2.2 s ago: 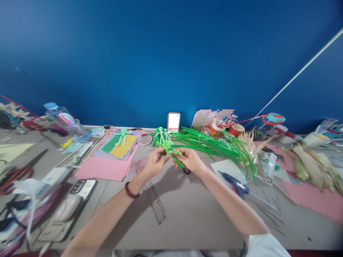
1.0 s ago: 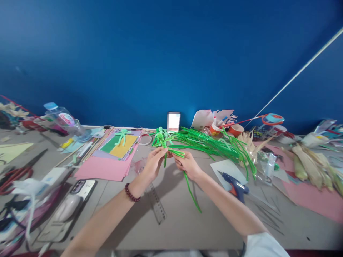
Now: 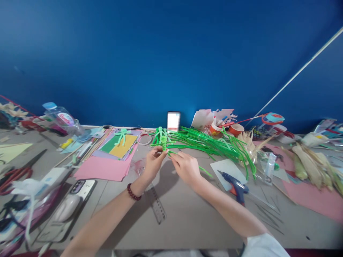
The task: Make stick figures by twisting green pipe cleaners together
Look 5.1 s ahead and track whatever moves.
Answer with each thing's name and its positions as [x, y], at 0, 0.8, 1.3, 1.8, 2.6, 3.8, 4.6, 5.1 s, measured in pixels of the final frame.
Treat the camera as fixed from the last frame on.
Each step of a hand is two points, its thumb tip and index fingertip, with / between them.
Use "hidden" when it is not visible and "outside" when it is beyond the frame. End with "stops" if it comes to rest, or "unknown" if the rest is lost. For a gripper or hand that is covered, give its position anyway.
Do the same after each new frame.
green pipe cleaner stick figure: [166, 148] [169, 151] [165, 158] [164, 168] [166, 160] [172, 156] stops
left hand: [168, 150]/[165, 150] [165, 150]/[166, 150] [159, 143]/[164, 149] [173, 165]/[174, 166] [171, 154]/[170, 154] [168, 157]/[173, 156] stops
right hand: [173, 158]/[169, 158] [178, 148]/[175, 150] [175, 154]/[171, 157] [179, 156]/[171, 159] [174, 155]/[171, 154] [174, 154]/[173, 154] [175, 154]/[174, 156] [176, 153]/[176, 154]

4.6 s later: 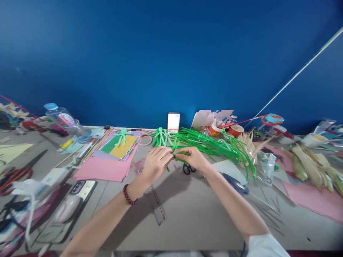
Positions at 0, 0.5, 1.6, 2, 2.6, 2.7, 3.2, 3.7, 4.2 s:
left hand: [172, 158]/[175, 157] [170, 157]/[174, 157] [167, 156]/[169, 158] [169, 158]/[169, 161] [170, 160]/[170, 164] [171, 160]/[171, 165] [169, 156]/[170, 157] [170, 154]/[170, 155] [166, 155]/[167, 158]

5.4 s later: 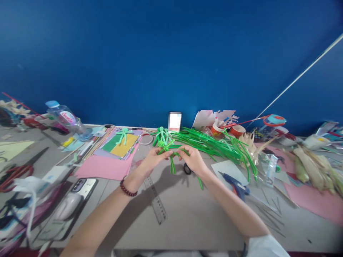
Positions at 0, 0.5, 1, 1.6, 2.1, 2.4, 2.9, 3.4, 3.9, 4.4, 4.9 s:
green pipe cleaner stick figure: [169, 150] [169, 150] [168, 150] [167, 150] [167, 150] [167, 150] [167, 150] [168, 149] [171, 155] [173, 158] [169, 154]
left hand: [172, 152]/[172, 153] [171, 151]/[172, 152] [171, 150]/[170, 150] [173, 153]/[171, 151] [172, 153]/[171, 151] [172, 153]/[170, 151] [173, 153]/[170, 151] [157, 140]/[162, 138] [172, 157]/[174, 157] [170, 155]/[173, 157] [166, 151]/[168, 152]
right hand: [178, 150]/[177, 153] [178, 149]/[178, 154] [178, 149]/[176, 151] [180, 152]/[175, 153] [181, 152]/[175, 154] [180, 153]/[175, 154] [180, 152]/[175, 154] [179, 149]/[176, 151] [176, 154]/[172, 154] [175, 153]/[176, 152] [173, 157]/[171, 157]

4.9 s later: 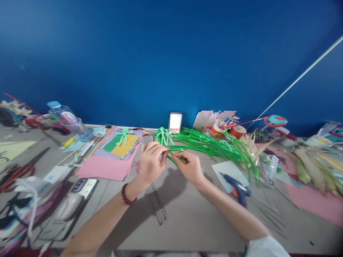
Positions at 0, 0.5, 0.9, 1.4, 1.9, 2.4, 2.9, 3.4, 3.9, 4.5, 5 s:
left hand: [166, 151]/[169, 152] [167, 154]/[170, 156] [170, 157]/[173, 160] [173, 157]/[176, 156] [173, 158]/[176, 156] [171, 154]/[171, 155] [170, 156]/[172, 158] [172, 157]/[172, 161] [171, 156]/[174, 155] [168, 155]/[173, 154] [170, 157]/[173, 159]
right hand: [174, 157]/[172, 157] [176, 157]/[173, 159] [179, 152]/[177, 154] [178, 151]/[181, 153] [178, 153]/[180, 155] [175, 158]/[173, 162] [176, 160]/[171, 160] [175, 155]/[175, 158] [176, 156]/[176, 161] [177, 157]/[173, 158] [176, 153]/[176, 156]

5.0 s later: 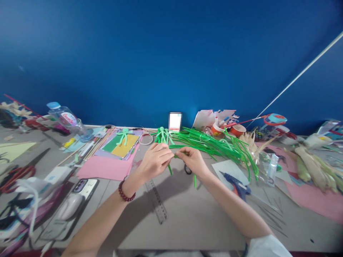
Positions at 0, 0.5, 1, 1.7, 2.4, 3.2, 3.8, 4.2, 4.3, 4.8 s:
green pipe cleaner stick figure: [171, 160] [172, 159] [170, 159] [163, 163] [168, 160] [170, 161] [169, 156] [170, 163] stops
left hand: [170, 156]/[173, 158] [172, 156]/[176, 154] [171, 154]/[173, 154] [172, 155]/[172, 158] [169, 154]/[172, 157] [173, 156]/[175, 156] [170, 151]/[170, 151] [169, 154]/[171, 158] [170, 156]/[173, 159] [173, 157]/[174, 158]

